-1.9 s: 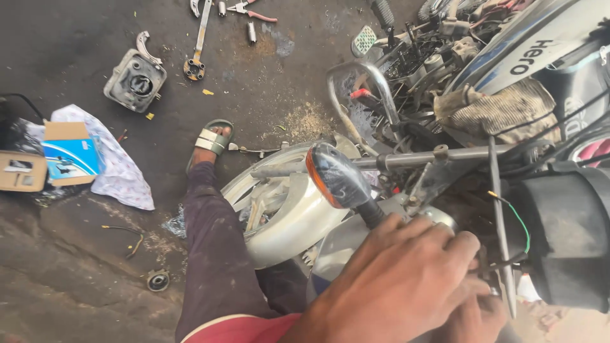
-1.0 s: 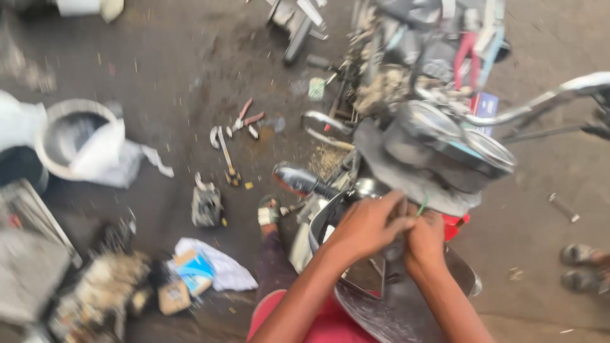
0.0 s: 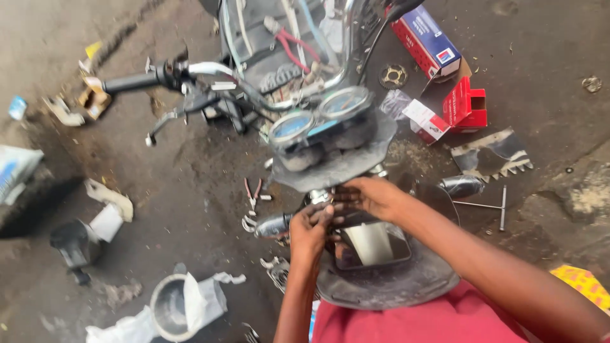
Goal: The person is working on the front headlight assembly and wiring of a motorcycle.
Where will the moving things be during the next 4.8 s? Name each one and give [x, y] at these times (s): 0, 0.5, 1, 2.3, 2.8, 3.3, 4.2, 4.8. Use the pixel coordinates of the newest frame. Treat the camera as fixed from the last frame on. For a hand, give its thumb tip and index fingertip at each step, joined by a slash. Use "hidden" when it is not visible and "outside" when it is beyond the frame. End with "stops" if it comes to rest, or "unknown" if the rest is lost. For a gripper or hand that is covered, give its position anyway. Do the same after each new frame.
green wire with metal terminal: hidden hidden hidden hidden hidden hidden [337, 192] [358, 173]
left hand: [329, 208]/[331, 205] [316, 189]/[318, 192] [321, 167]/[323, 173] unknown
right hand: [347, 184]/[339, 186] [336, 180]/[338, 183] [336, 175]/[334, 170] [347, 170]/[336, 147] [332, 165]/[323, 151] [353, 167]/[351, 153] [372, 164]/[366, 154] [365, 147]/[367, 142]

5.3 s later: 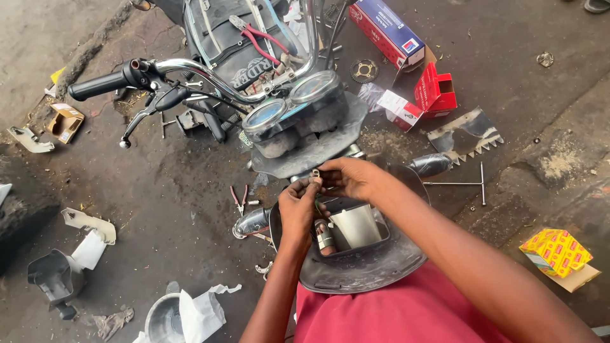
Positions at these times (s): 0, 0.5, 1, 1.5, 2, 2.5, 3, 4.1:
green wire with metal terminal: [317, 187] [323, 194] [323, 193] [327, 193] [327, 191] [327, 186] [333, 185] [327, 177]
left hand: [318, 180]/[321, 184] [317, 176]/[317, 178] [319, 173]/[316, 179] [321, 177]/[319, 175] [316, 173]/[318, 178] [313, 166]/[319, 173] [319, 170]/[321, 173] [318, 168]/[327, 178]

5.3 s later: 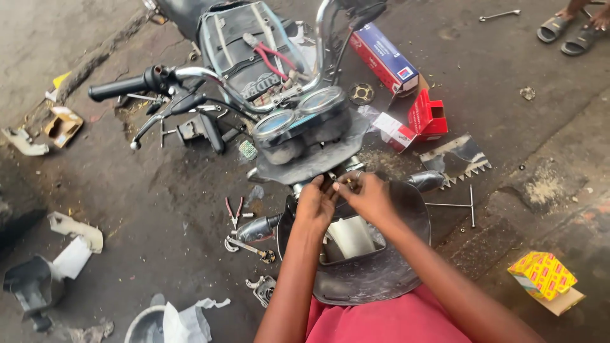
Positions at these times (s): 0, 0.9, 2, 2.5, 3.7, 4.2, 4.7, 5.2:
green wire with metal terminal: [338, 185] hidden hidden hidden [351, 164] [347, 167] [338, 166] [337, 165]
left hand: [322, 177]/[329, 175] [327, 175]/[338, 168] [334, 170]/[342, 165] [341, 165]/[349, 160] [309, 165]/[309, 155] [316, 162]/[313, 158] [316, 165]/[320, 162] [319, 165]/[327, 161]
right hand: [337, 184]/[342, 181] [335, 181]/[335, 170] [347, 164]/[352, 160] [346, 162]/[351, 156] [350, 180]/[350, 173] [351, 175]/[353, 172] [341, 173]/[343, 171] [352, 166]/[353, 166]

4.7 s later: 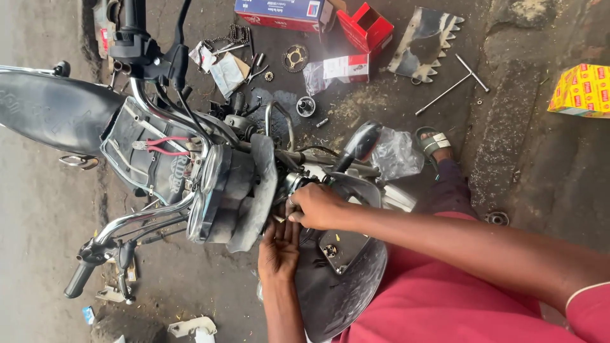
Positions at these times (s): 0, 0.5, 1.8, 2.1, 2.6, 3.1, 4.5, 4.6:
left hand: [271, 221]/[275, 212] [275, 218]/[279, 206] [284, 211]/[282, 207] [283, 213]/[284, 210] [284, 211]/[285, 199] [283, 215]/[281, 207] stops
right hand: [292, 219]/[294, 214] [291, 216]/[295, 211] [288, 218]/[286, 211] [287, 225]/[286, 213] [285, 226]/[290, 216] [287, 224]/[288, 211] [282, 220]/[284, 207] [281, 220]/[281, 206]

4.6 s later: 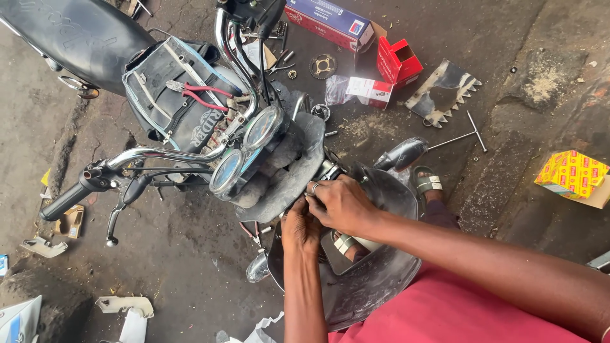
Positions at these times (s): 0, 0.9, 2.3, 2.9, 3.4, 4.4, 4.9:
left hand: [301, 195]/[302, 190] [302, 198]/[305, 194] [308, 199]/[311, 189] [241, 166]/[226, 177] [243, 170]/[234, 165] [219, 178]/[200, 180] [204, 182]/[203, 186]
right hand: [309, 200]/[310, 186] [313, 201]/[313, 188] [319, 214]/[313, 195] [294, 173]/[302, 162] [227, 54]/[210, 16] [195, 37]/[219, 18] [204, 25]/outside

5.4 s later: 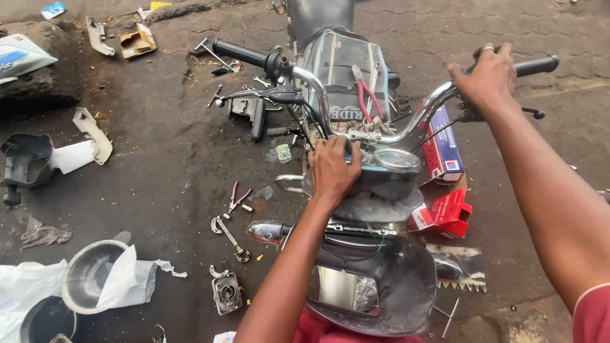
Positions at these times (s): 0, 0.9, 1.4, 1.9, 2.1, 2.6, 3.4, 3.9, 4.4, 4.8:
green wire with metal terminal: [378, 246] [376, 243] [375, 240] [377, 239] [378, 241] [386, 246] [381, 233] [378, 239] [394, 241] [381, 230]
left hand: [357, 146]/[348, 148] [364, 236]/[360, 233] [360, 239]/[354, 234] [357, 223]/[351, 219] [354, 223]/[349, 220] [364, 225]/[354, 225] [359, 218]/[361, 220] [352, 220]/[358, 213] [372, 232]/[365, 214] [354, 205]/[358, 206]
right hand: [452, 67]/[483, 57] [363, 250]/[369, 237] [368, 234]/[365, 237] [364, 246]/[365, 249] [366, 244]/[365, 243] [367, 250]/[375, 238] [365, 231]/[363, 227] [367, 244]/[365, 244] [374, 252]/[372, 243] [381, 262]/[373, 251]

